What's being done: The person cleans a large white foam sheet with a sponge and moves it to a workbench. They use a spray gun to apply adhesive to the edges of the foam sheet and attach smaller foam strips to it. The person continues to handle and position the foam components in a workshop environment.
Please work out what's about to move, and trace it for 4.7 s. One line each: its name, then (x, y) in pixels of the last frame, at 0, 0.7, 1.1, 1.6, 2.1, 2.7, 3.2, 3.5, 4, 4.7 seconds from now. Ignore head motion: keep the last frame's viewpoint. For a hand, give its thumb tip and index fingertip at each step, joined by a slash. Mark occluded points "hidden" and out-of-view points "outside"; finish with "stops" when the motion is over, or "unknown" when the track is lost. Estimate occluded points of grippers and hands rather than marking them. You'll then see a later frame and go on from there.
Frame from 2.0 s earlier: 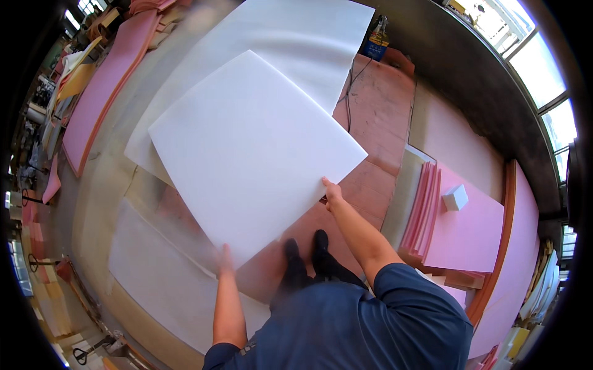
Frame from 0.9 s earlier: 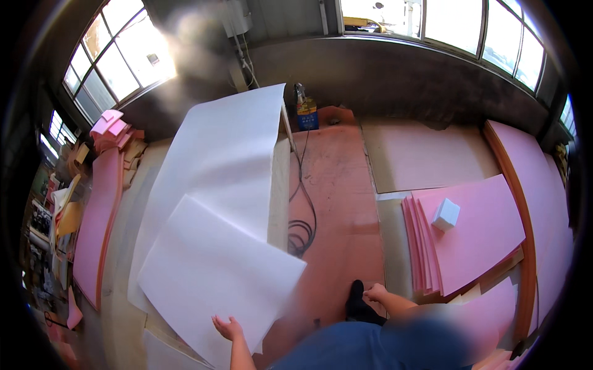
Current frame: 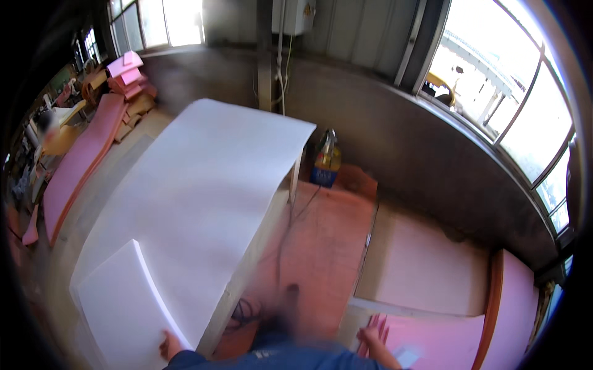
square white foam sheet: (125, 314) (135, 336) (135, 336) (135, 336) (135, 336) (135, 336) (135, 336) (135, 336) (135, 336) (147, 355)
adhesive spray gun with green wrapping: (330, 142) (330, 142) (321, 146) (334, 147) (308, 205) (303, 350) outside outside outside (238, 353)
left hand: (165, 328)/(159, 344) (216, 252)/(209, 254) (296, 287)/(288, 293) (323, 229)/(313, 237) (349, 282)/(337, 291) (315, 358)/(302, 369) outside outside outside (168, 362)/(149, 365)
right hand: (360, 329)/(359, 331) (351, 196)/(357, 199) (321, 150)/(326, 154) (331, 151)/(332, 153) (310, 203)/(308, 203) (290, 331)/(285, 327) outside outside outside (253, 359)/(244, 354)

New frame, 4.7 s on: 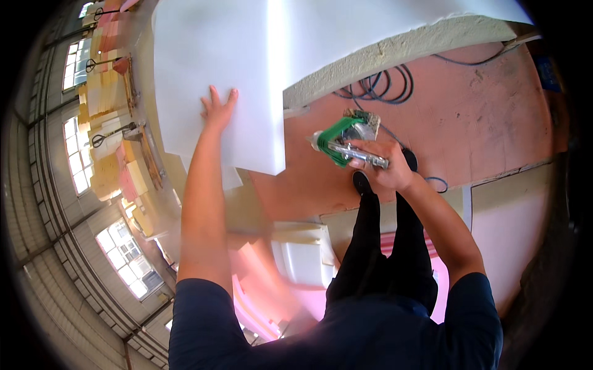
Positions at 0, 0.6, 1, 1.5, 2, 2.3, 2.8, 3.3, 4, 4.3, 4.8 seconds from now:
adhesive spray gun with green wrapping: (348, 142) (340, 125) (341, 136) (343, 157) (349, 144) (350, 126) (351, 144) (348, 169) (343, 152) (347, 128) (349, 147)
right hand: (354, 164)/(351, 145) (348, 144)/(351, 129) (351, 154)/(351, 138) (352, 178)/(352, 161) (353, 165)/(354, 151) (354, 144)/(357, 132) (356, 164)/(358, 150) (355, 189)/(355, 173) (350, 173)/(351, 159) (354, 148)/(357, 133) (357, 167)/(358, 152)

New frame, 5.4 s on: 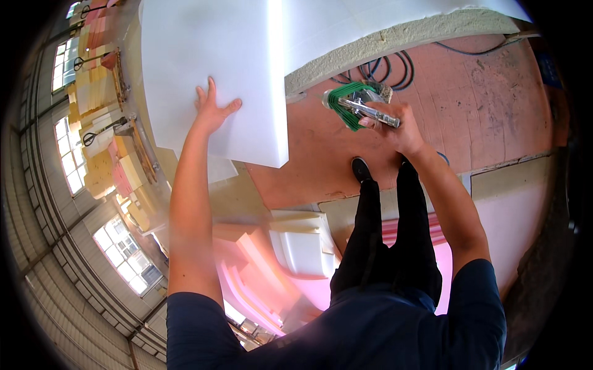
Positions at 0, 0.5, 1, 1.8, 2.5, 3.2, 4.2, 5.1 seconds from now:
adhesive spray gun with green wrapping: (357, 104) (353, 113) (352, 144) (350, 152) (349, 163) (350, 133) (353, 133) (347, 134)
right hand: (364, 123)/(367, 109) (361, 133)/(363, 119) (360, 162)/(361, 147) (356, 171)/(357, 155) (356, 184)/(356, 166) (357, 156)/(359, 140) (358, 158)/(359, 141) (354, 157)/(355, 142)

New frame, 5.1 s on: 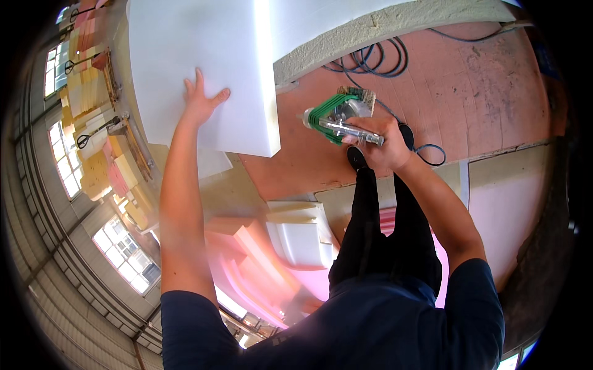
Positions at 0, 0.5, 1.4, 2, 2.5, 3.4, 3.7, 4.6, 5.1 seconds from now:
square white foam sheet: (201, 63) hidden hidden hidden hidden (200, 63) (203, 59) (207, 20) (207, 20)
adhesive spray gun with green wrapping: (340, 118) (341, 121) (343, 90) (346, 107) (344, 137) (343, 143) (349, 134) (250, 199) (175, 195)
right hand: (347, 142)/(348, 127) (349, 143)/(350, 128) (351, 108)/(355, 94) (354, 125)/(355, 110) (352, 159)/(351, 145) (352, 166)/(350, 148) (358, 160)/(356, 142) (257, 204)/(256, 198) (172, 190)/(172, 188)

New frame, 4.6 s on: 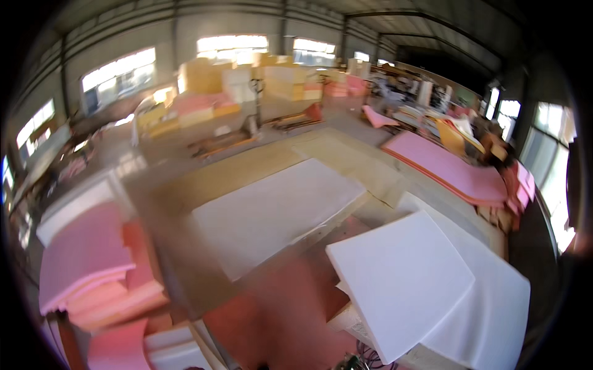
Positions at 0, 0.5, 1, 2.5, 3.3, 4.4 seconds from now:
square white foam sheet: (403, 279) (403, 279) (403, 279) (403, 279) (399, 324) hidden
adhesive spray gun with green wrapping: (352, 363) (284, 272) (289, 221) (324, 207) (321, 222) (323, 224)
left hand: outside/(206, 365) (212, 308)/(205, 306) (184, 304)/(182, 305) (357, 192)/(362, 194) (396, 283)/(411, 294) unknown
right hand: (356, 369)/(357, 366) (297, 274)/(299, 274) (294, 221)/(296, 222) (316, 202)/(320, 208) (323, 214)/(319, 220) (326, 217)/(320, 221)

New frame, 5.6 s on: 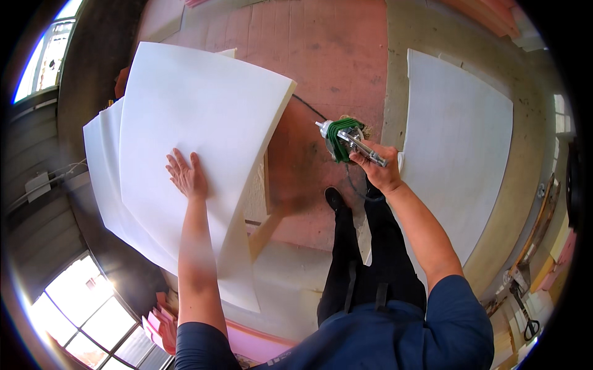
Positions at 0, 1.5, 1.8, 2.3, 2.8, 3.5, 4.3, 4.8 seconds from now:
adhesive spray gun with green wrapping: (345, 140) (346, 128) (348, 130) (338, 147) (338, 151) (338, 151) (357, 124) (332, 156)
right hand: (351, 155)/(356, 143) (352, 144)/(355, 133) (354, 143)/(358, 130) (346, 163)/(350, 151) (345, 168)/(348, 156) (345, 166)/(348, 154) (363, 140)/(367, 128) (341, 174)/(344, 161)

